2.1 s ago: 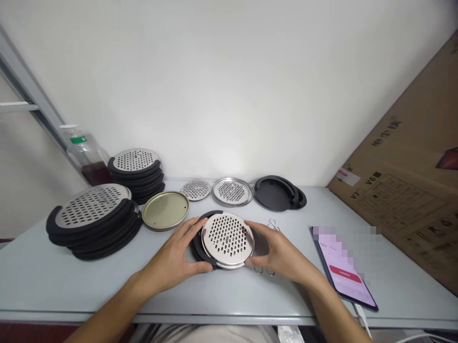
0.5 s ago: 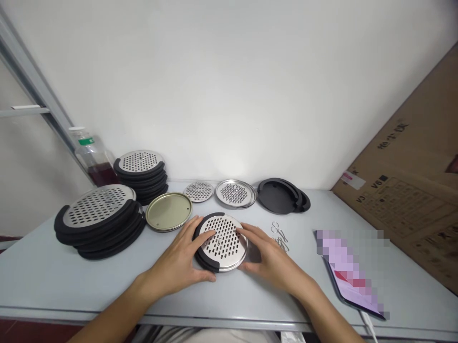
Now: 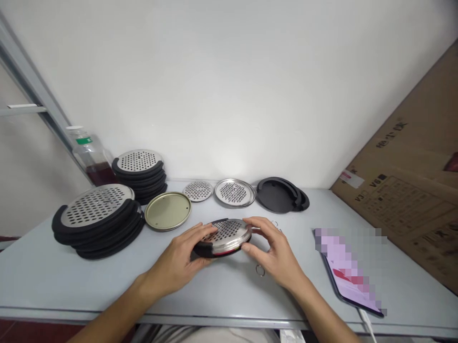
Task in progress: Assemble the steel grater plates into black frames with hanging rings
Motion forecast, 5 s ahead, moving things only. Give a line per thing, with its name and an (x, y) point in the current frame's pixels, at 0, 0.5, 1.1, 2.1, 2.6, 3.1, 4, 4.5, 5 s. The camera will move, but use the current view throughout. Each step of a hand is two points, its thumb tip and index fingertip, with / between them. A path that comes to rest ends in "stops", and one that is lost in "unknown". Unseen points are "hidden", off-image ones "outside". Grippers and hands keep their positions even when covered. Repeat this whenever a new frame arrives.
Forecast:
round black frame with green sticker: (214, 243) (218, 236) (217, 250) stops
bunch of metal wire hooks: (276, 226) (276, 226) (276, 226) (276, 226) hidden hidden (262, 236) stops
left hand: (214, 256)/(218, 229) (211, 233)/(212, 218) (210, 232)/(198, 233) (220, 238)/(223, 218) (219, 238)/(223, 219) (219, 238)/(223, 218) (250, 235)/(249, 234) (248, 242)/(249, 238) (246, 225)/(245, 221)
right hand: (243, 243)/(244, 220) (239, 223)/(238, 208) (238, 233)/(233, 220) (245, 234)/(233, 225) (279, 224)/(271, 214) (265, 232)/(254, 225) (267, 240)/(262, 236) stops

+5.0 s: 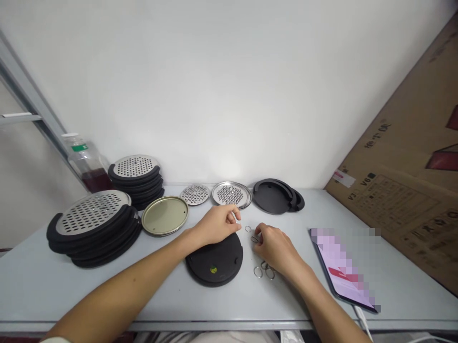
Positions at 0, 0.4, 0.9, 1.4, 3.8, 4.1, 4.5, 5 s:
small metal hanging ring with hook: (251, 234) (251, 234) (252, 235) (251, 234) (224, 237) (223, 237) (220, 230) (220, 225)
bunch of metal wire hooks: (255, 237) (252, 234) (256, 238) (257, 239) (269, 246) stops
left hand: (242, 227)/(241, 223) (232, 228)/(235, 230) (247, 234)/(251, 237) (248, 243)/(252, 242) (215, 241)/(224, 238) (216, 239)/(225, 238) (213, 230)/(221, 230) (217, 226)/(220, 225)
right hand: (264, 244)/(257, 237) (261, 243)/(252, 229) (263, 245)/(254, 235) (264, 246)/(252, 234) unknown

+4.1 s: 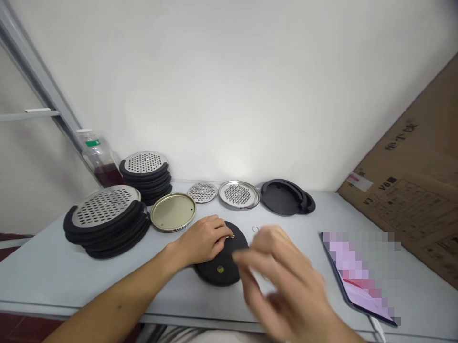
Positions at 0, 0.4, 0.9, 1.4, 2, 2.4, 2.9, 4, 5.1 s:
small metal hanging ring with hook: (232, 236) (229, 229) (229, 224) (226, 222) (229, 217) (228, 216) (226, 213) (228, 223) (227, 222)
left hand: (224, 238)/(234, 237) (222, 228)/(230, 228) (226, 224)/(229, 224) (227, 224)/(229, 218) (227, 221)/(228, 217) (226, 219)/(226, 215) (223, 214)/(225, 211) (226, 222)/(232, 221) (223, 217)/(227, 215)

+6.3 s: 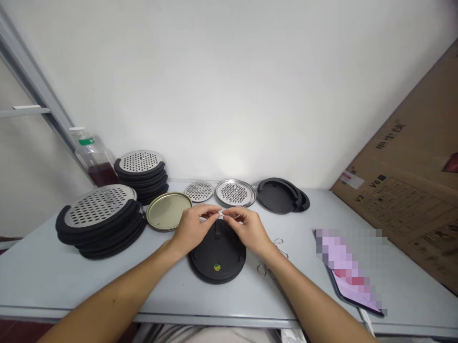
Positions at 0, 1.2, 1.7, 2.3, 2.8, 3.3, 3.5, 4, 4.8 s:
left hand: (217, 214)/(222, 211) (212, 219)/(222, 217) (211, 220)/(218, 220) (213, 221)/(218, 222) (211, 222)/(217, 223) (213, 224)/(221, 224) (214, 224)/(222, 224) (215, 220)/(221, 219) (220, 231)/(222, 221)
right hand: (225, 217)/(221, 215) (226, 220)/(218, 218) (226, 221)/(217, 222) (226, 224)/(219, 224) (226, 223)/(218, 225) (227, 225)/(223, 231) (228, 225)/(224, 232) (231, 224)/(223, 220) (232, 223)/(227, 226)

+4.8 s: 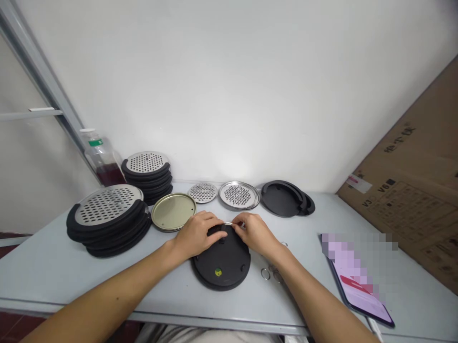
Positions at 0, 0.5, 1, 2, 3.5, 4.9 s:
round perforated steel plate: hidden hidden hidden hidden (224, 256) (230, 234)
round black frame with green sticker: (220, 256) (221, 257) (222, 258) (214, 265) (224, 264) (230, 240)
left hand: (225, 232)/(226, 223) (225, 236)/(227, 220) (227, 223)/(231, 223) (238, 225)/(241, 231) (226, 213)/(226, 223) (215, 266)/(220, 204)
right hand: (236, 225)/(231, 227) (237, 225)/(232, 225) (229, 218)/(231, 222) (234, 218)/(224, 209) (227, 218)/(225, 234) (237, 209)/(233, 208)

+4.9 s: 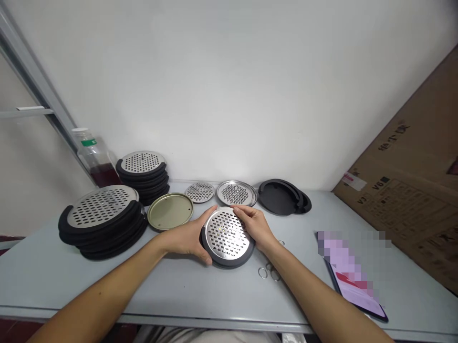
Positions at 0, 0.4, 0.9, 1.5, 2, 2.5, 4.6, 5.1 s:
round perforated steel plate: (228, 234) (228, 236) (229, 236) (227, 240) (229, 248) (229, 252) (97, 194) (95, 196)
round black frame with green sticker: (228, 240) (228, 241) (229, 242) (228, 247) (228, 255) (228, 260) (93, 203) (92, 205)
left hand: (211, 267)/(217, 204) (213, 269)/(222, 209) (212, 267)/(221, 206) (221, 238)/(222, 209) (222, 242)/(227, 216) (222, 233)/(230, 216) (84, 182)/(82, 185) (196, 207)/(191, 209)
right hand: (234, 209)/(230, 207) (236, 206)/(232, 214) (236, 206)/(232, 205) (233, 212)/(227, 206) (236, 210)/(233, 204) (235, 209)/(233, 209) (228, 217)/(223, 222) (234, 212)/(229, 216)

